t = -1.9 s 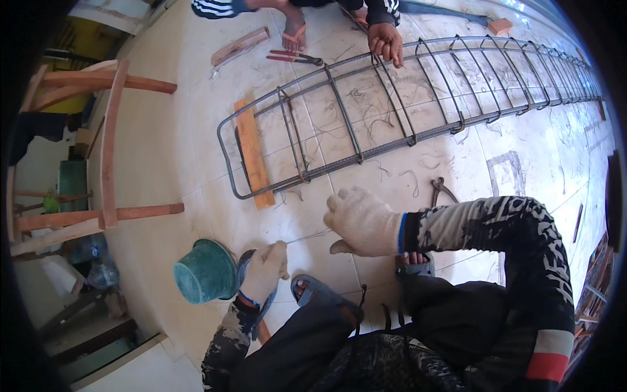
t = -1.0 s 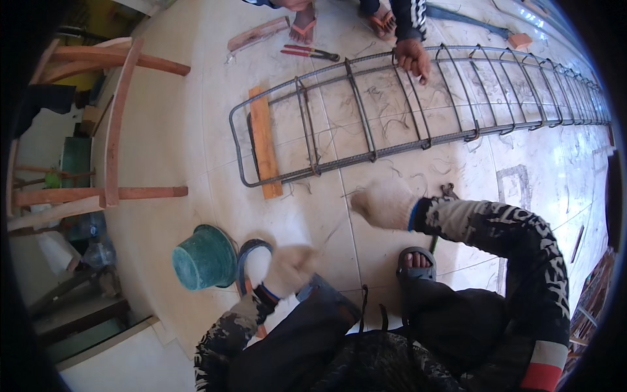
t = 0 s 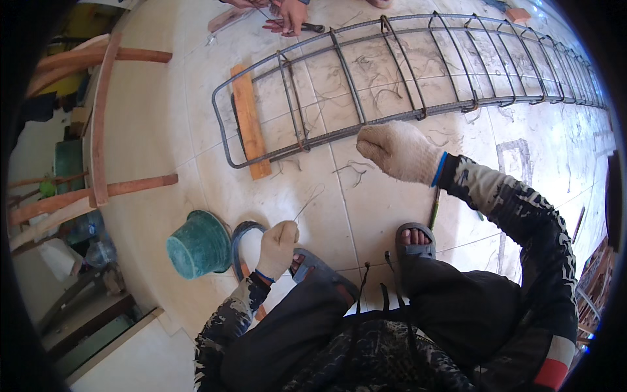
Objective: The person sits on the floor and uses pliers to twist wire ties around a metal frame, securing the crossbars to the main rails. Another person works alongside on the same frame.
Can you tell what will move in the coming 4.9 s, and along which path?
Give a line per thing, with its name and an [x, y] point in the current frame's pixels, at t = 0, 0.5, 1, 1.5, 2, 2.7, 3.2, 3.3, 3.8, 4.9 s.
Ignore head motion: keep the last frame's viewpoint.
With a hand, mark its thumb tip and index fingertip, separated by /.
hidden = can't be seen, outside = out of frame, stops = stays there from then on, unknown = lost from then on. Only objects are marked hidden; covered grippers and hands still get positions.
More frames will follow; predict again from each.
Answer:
thin tie wire: [305, 208] [319, 208] [282, 210] [282, 202] [332, 207] [315, 169] [305, 158] [304, 157] [306, 152] [307, 143]
left hand: [297, 222]/[297, 238] [305, 222]/[303, 240] [251, 173]/[257, 203] [239, 172]/[246, 203] [320, 196]/[333, 205] [281, 141]/[282, 137] [297, 131]/[298, 130] [296, 136]/[296, 135] [303, 140]/[299, 139] [308, 149]/[304, 147]
right hand: [364, 156]/[364, 149] [341, 196]/[338, 193] [311, 189]/[317, 155] [319, 232]/[328, 231] [334, 201]/[334, 199] [306, 159]/[306, 169] [311, 160]/[310, 167] [313, 162]/[313, 165] [309, 154]/[310, 155] [311, 137]/[318, 132]

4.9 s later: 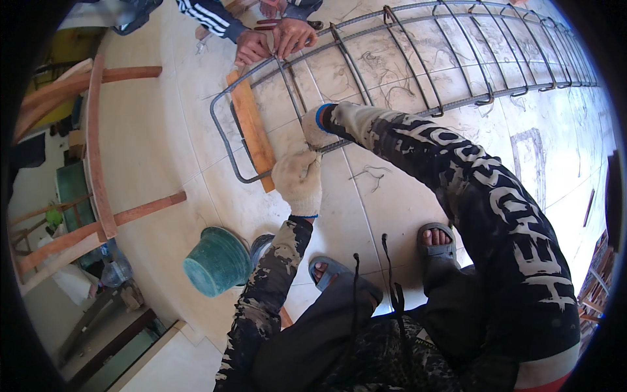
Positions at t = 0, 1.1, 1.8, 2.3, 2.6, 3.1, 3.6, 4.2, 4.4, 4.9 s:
thin tie wire: [315, 151] [313, 153] [313, 146] [309, 146] [311, 156] [310, 159] [326, 172] [309, 162] [312, 160] [306, 163]
left hand: [318, 159]/[313, 158] [307, 156]/[301, 157] [320, 159]/[317, 155] [306, 139]/[302, 140] [302, 141]/[302, 146] [288, 138]/[297, 143] [333, 184]/[329, 179] [303, 149]/[303, 152] [308, 155]/[307, 158] [297, 157]/[306, 161]
right hand: [319, 143]/[324, 137] [322, 169]/[323, 168] [316, 144]/[319, 138] [302, 126]/[301, 120] [314, 156]/[314, 164] [316, 157]/[322, 161] [317, 163]/[318, 164] [308, 167]/[313, 180] [318, 159]/[316, 164] [393, 174]/[396, 159]

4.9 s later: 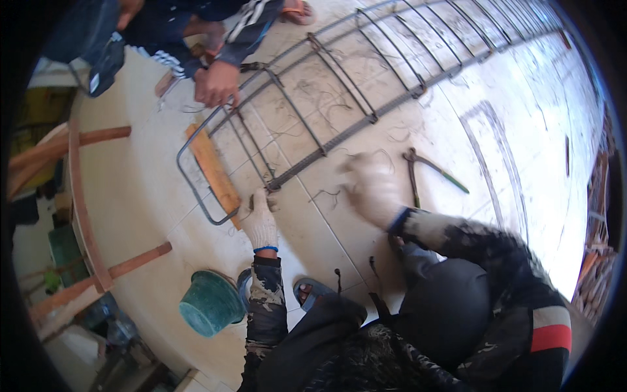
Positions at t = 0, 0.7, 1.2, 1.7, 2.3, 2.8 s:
thin tie wire: [268, 194] [261, 205] stops
green-handled pliers: [423, 173] [435, 176] [338, 198] [316, 205] [260, 217] [266, 219]
left hand: [259, 190]/[268, 192] [258, 225]/[278, 236] [332, 202]/[337, 202] [325, 228]/[334, 247] [258, 216]/[258, 235] [269, 212]/[267, 236]
right hand: [347, 187]/[346, 172] [427, 179]/[433, 174] [348, 196]/[354, 188] [323, 203]/[323, 206] [290, 214]/[290, 219] [290, 214]/[285, 218]

